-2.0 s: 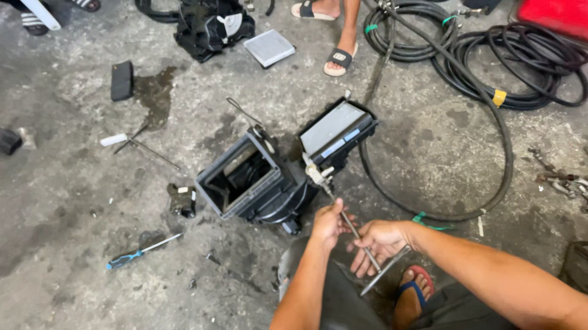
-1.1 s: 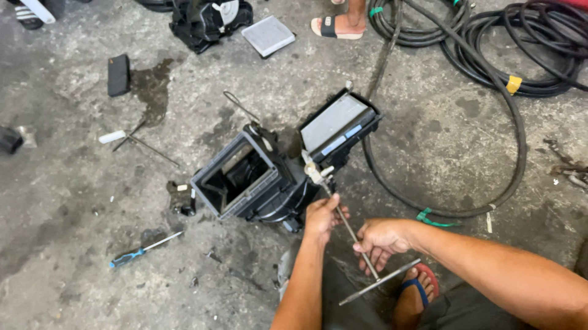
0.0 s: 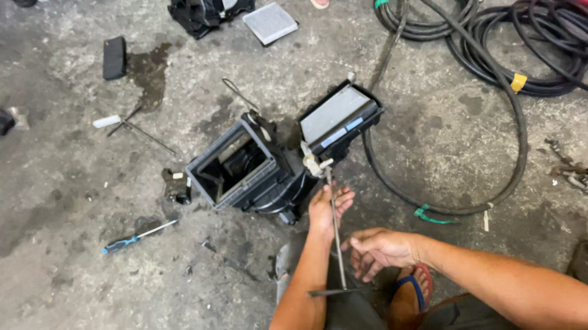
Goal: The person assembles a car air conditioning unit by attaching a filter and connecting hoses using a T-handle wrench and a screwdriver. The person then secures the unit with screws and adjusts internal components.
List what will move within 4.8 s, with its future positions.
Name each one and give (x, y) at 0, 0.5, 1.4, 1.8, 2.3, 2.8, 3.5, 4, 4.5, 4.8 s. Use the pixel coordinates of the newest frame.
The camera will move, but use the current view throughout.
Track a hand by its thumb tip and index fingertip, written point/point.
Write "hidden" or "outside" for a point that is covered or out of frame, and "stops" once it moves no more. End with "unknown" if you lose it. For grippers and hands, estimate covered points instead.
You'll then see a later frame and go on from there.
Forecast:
metal T-handle wrench: (337, 238) (352, 236) (355, 231) (350, 236) (352, 235) (358, 234) (356, 232) (370, 230) (421, 252) (429, 252)
left hand: (325, 186)/(335, 184) (329, 191)/(329, 185) (330, 182)/(336, 183) (326, 185)/(331, 181) (329, 186)/(333, 183) (330, 187)/(332, 179) (321, 180)/(329, 179) (319, 178)/(329, 176) (273, 237)/(273, 247) (265, 244)/(247, 242)
right hand: (350, 242)/(344, 253) (355, 250)/(353, 252) (362, 247)/(357, 251) (353, 254)/(354, 253) (352, 250)/(356, 251) (357, 252)/(361, 249) (356, 244)/(359, 242) (379, 245)/(379, 244) (423, 262)/(423, 258) (432, 262)/(432, 258)

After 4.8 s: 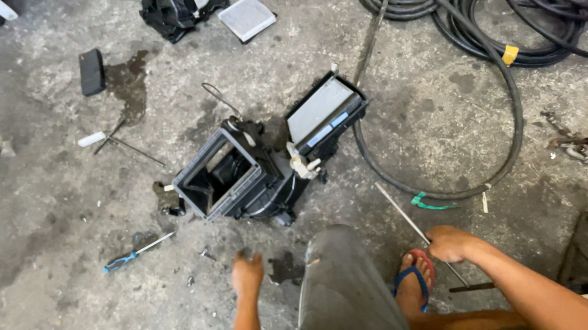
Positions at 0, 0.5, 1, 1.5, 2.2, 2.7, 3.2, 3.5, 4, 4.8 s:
metal T-handle wrench: (425, 238) (385, 201) (360, 246) stops
small silver pipe fitting block: (309, 169) (309, 169) (309, 169) (305, 166) (306, 165) (303, 166) (304, 167) (304, 168) (377, 225) (537, 287)
left hand: (260, 245)/(243, 244) (332, 171)/(310, 159) (305, 139)/(289, 129) (300, 139)/(293, 129) (296, 135)/(297, 128) (295, 134)/(296, 127) (295, 135)/(297, 128) (296, 135)/(297, 129) (297, 136)/(298, 131) (301, 146)/(301, 137)
right hand: (429, 248)/(429, 243) (391, 218)/(396, 212) (345, 197)/(358, 196) (302, 151)/(297, 168) (308, 154)/(305, 171) (306, 153)/(305, 161) (309, 155)/(312, 166) (308, 153)/(313, 165) (366, 209)/(367, 217) (534, 279)/(511, 265)

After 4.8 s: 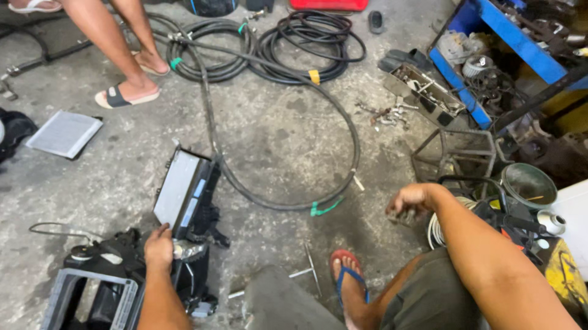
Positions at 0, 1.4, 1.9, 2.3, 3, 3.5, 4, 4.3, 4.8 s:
black AC blower housing with evaporator core: (142, 261) (148, 246) stops
left hand: (171, 218)/(169, 211) (240, 254)/(232, 262) (241, 228)/(232, 240) (249, 240)/(238, 242) (264, 225)/(258, 228) (279, 243)/(281, 245) (260, 242)/(263, 250) outside unknown
right hand: (393, 212)/(380, 211) (355, 167)/(356, 170) (336, 166)/(339, 167) (341, 164)/(342, 166) (341, 156)/(342, 155) (283, 168)/(283, 166) (271, 224)/(269, 227) (315, 316)/(310, 308) outside

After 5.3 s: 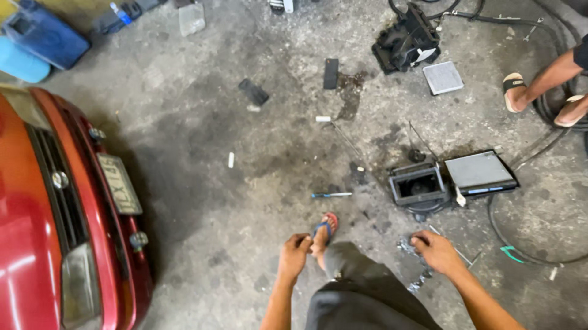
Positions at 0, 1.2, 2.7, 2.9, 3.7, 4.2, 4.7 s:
black AC housing cover with vent openings: (406, 43) (406, 43) (397, 52) (392, 54) (400, 95) (418, 121) (419, 134)
small white plastic component: hidden hidden (414, 38) (408, 43) (412, 86) (436, 118) (475, 113)
left hand: (308, 237)/(309, 235) (323, 38)/(323, 45) (408, 50)/(415, 35) (400, 46)/(407, 43) (405, 73)/(404, 78) (433, 104)/(433, 105) (488, 92)/(479, 103)
right hand: (405, 234)/(406, 230) (366, 119)/(368, 125) (349, 124)/(345, 130) (342, 124)/(338, 130) (385, 90)/(378, 105) (405, 108)/(399, 114) (418, 107)/(417, 111)

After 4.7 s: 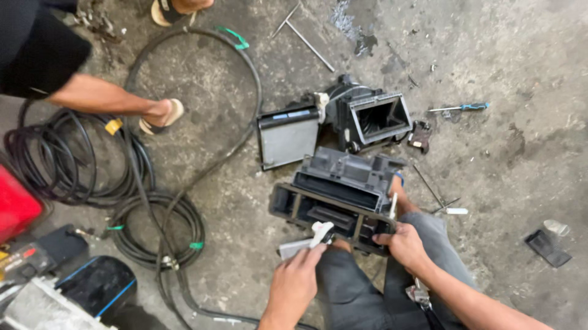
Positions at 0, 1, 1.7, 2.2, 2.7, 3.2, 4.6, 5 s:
black AC housing cover with vent openings: (337, 200) (304, 188) (308, 167) (304, 162) (308, 154) (306, 147) (306, 154) (307, 153)
small white plastic component: (322, 233) (242, 210) (249, 188) (245, 178) (251, 163) (247, 153) (245, 162) (253, 165)
left hand: (311, 266)/(320, 248) (248, 217)/(254, 205) (266, 191)/(267, 182) (261, 180)/(263, 174) (268, 167)/(268, 162) (267, 156)/(262, 155) (262, 165)/(258, 164) (266, 169)/(261, 165)
right hand: (376, 240)/(374, 235) (341, 203)/(345, 194) (349, 178)/(349, 170) (342, 170)/(342, 162) (344, 153)/(345, 149) (348, 151)/(358, 141) (350, 151)/(354, 142) (355, 157)/(362, 150)

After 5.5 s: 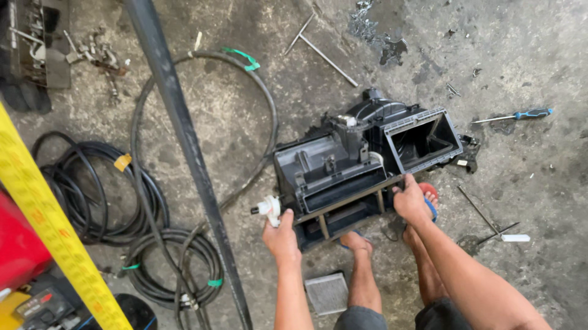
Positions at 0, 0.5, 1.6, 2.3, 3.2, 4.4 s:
black AC blower housing with evaporator core: (375, 139) (375, 139) (374, 147) (423, 121) (459, 137) (459, 137)
black AC housing cover with vent openings: (335, 188) (334, 191) (323, 190) (370, 157) (408, 176) (390, 165)
small white plastic component: (269, 208) (266, 210) (250, 203) (293, 155) (318, 176) (369, 189)
left hand: (288, 211)/(282, 206) (286, 212)/(280, 208) (264, 206)/(261, 204) (306, 160)/(305, 164) (332, 181)/(334, 176) (363, 167)/(363, 163)
right hand: (392, 184)/(399, 174) (391, 189)/(397, 177) (418, 168)/(409, 157) (472, 140)/(464, 135) (405, 210)/(400, 174) (389, 177)/(380, 149)

